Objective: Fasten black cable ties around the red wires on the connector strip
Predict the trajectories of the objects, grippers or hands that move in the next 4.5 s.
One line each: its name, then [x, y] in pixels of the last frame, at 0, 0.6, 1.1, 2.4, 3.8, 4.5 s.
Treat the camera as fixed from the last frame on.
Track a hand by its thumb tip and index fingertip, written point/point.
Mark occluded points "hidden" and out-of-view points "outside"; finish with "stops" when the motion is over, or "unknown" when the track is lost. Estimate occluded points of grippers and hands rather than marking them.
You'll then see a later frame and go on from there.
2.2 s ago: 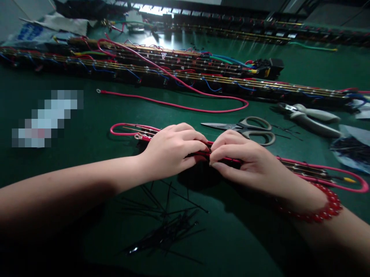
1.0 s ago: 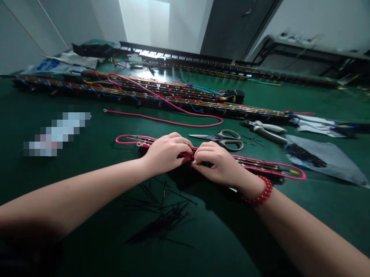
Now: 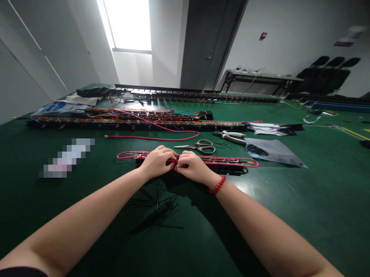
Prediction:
black connector strip with red wires: [188, 163] [189, 163] [189, 163] [190, 163] [197, 166] [197, 166]
left hand: [173, 163]/[175, 163] [172, 162]/[176, 158] [173, 162]/[175, 160] [151, 162]/[153, 156] [158, 184]/[161, 185] [170, 190]/[169, 193]
right hand: [176, 167]/[183, 173] [176, 166]/[182, 170] [182, 157]/[179, 159] [178, 164]/[178, 159] [172, 165]/[179, 163] [172, 164]/[178, 162]

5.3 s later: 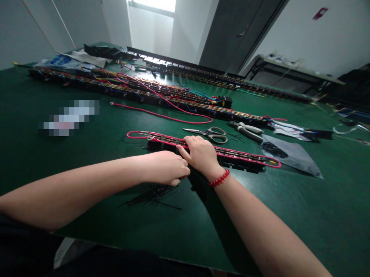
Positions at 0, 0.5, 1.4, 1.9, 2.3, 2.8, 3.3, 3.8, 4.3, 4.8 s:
black cable tie: hidden hidden hidden hidden [179, 180] [176, 174] [176, 171] [179, 142] [180, 140] [192, 136]
left hand: [176, 177]/[177, 176] [171, 175]/[176, 183] [170, 168]/[174, 172] [168, 163]/[174, 169] [171, 174]/[169, 176] [166, 169]/[170, 172] [171, 165]/[170, 170] [171, 146]/[168, 147] [172, 144]/[170, 146] [182, 145]/[180, 136]
right hand: [178, 145]/[185, 144] [177, 145]/[185, 144] [178, 146]/[185, 145] [178, 145]/[185, 144] [178, 145]/[185, 144] [177, 145]/[184, 145] [177, 145]/[185, 144] [183, 142]/[183, 139] [186, 138]/[185, 141] [195, 129]/[195, 131]

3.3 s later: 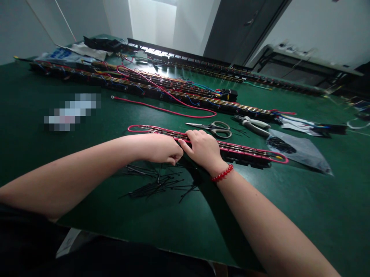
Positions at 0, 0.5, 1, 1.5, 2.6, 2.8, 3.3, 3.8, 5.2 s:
black cable tie: [178, 165] [181, 136] [182, 134] [194, 130] [187, 136] stops
left hand: [172, 159]/[172, 164] [173, 140]/[170, 142] [174, 138]/[172, 141] [184, 139]/[182, 130] [187, 143]/[182, 137] [181, 143]/[180, 138] [187, 144]/[182, 137] [185, 142]/[183, 137] [185, 142]/[182, 138]
right hand: [179, 140]/[187, 139] [186, 136]/[186, 133] [188, 131]/[187, 135] [198, 123]/[198, 125] [187, 135]/[187, 137] [187, 135]/[186, 136] [186, 137]/[186, 137] [188, 138]/[186, 140] [188, 138]/[188, 141]

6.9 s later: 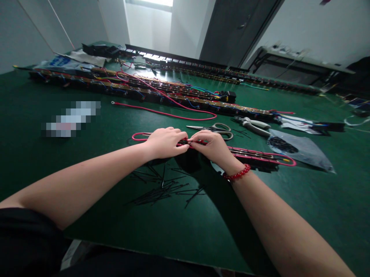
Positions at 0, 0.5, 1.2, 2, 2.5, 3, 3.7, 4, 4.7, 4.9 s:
black cable tie: [188, 142] [189, 141] [187, 144] [188, 140] [187, 142] [185, 143] [186, 143] [187, 146] [185, 149] [185, 150]
left hand: [188, 145]/[184, 140] [188, 143]/[184, 141] [188, 140]/[183, 142] [187, 140]/[185, 139] [187, 142]/[186, 143] [184, 144]/[184, 144] [185, 140]/[185, 143] [185, 147]/[185, 150] [180, 150]/[174, 155] [179, 156]/[178, 159]
right hand: [190, 142]/[189, 145] [190, 143]/[186, 146] [185, 149]/[187, 146] [184, 147]/[186, 144] [184, 148]/[185, 145] [183, 147]/[184, 145] [183, 145]/[185, 146] [184, 148]/[185, 148] stops

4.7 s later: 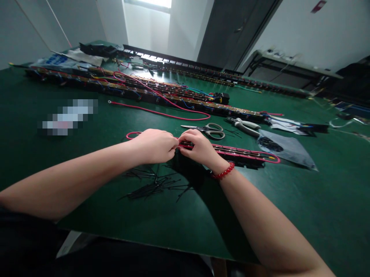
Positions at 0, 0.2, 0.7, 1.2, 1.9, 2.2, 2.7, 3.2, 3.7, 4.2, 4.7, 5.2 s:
black connector strip with red wires: [202, 151] [203, 151] [204, 151] [204, 150] [204, 150] [206, 150] [209, 151] [207, 151] [212, 152] [219, 157] stops
black cable tie: hidden hidden hidden hidden hidden hidden hidden [170, 155] [186, 136] [188, 135] [184, 137] [192, 133]
left hand: [173, 148]/[168, 153] [173, 153]/[171, 156] [175, 157]/[172, 159] [160, 138]/[158, 141] [156, 138]/[155, 140] [158, 139]/[158, 141] [159, 139]/[161, 142] [162, 140]/[162, 142] [171, 143]/[174, 135] [180, 147]/[179, 144] stops
right hand: [180, 147]/[177, 144] [179, 147]/[178, 145] [180, 146]/[178, 145] [181, 147]/[178, 145] [181, 146]/[178, 145] [177, 143]/[180, 146] [170, 168]/[168, 168] [174, 151]/[171, 151] [184, 133]/[185, 128] [189, 126]/[193, 124] [184, 135]/[186, 133] [196, 126]/[199, 124]

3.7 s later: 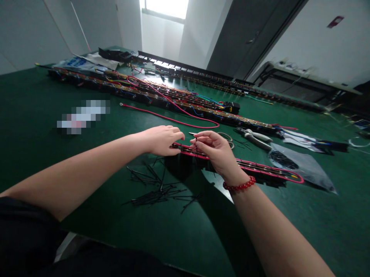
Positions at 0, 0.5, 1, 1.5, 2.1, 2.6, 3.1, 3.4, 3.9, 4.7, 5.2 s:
black connector strip with red wires: [220, 162] [228, 169] stops
left hand: [179, 149]/[182, 141] [187, 155]/[185, 151] [187, 154]/[185, 150] [187, 154]/[187, 149] [184, 157]/[186, 149] [184, 156]/[183, 149] [191, 156]/[190, 144] [192, 154]/[188, 145] stops
right hand: [194, 141]/[195, 136] [199, 135]/[203, 133] [192, 142]/[195, 140] [206, 135]/[209, 133] [195, 143]/[196, 141] [192, 148]/[192, 148] [193, 148]/[193, 147] [193, 149]/[193, 147] [193, 150]/[195, 147] stops

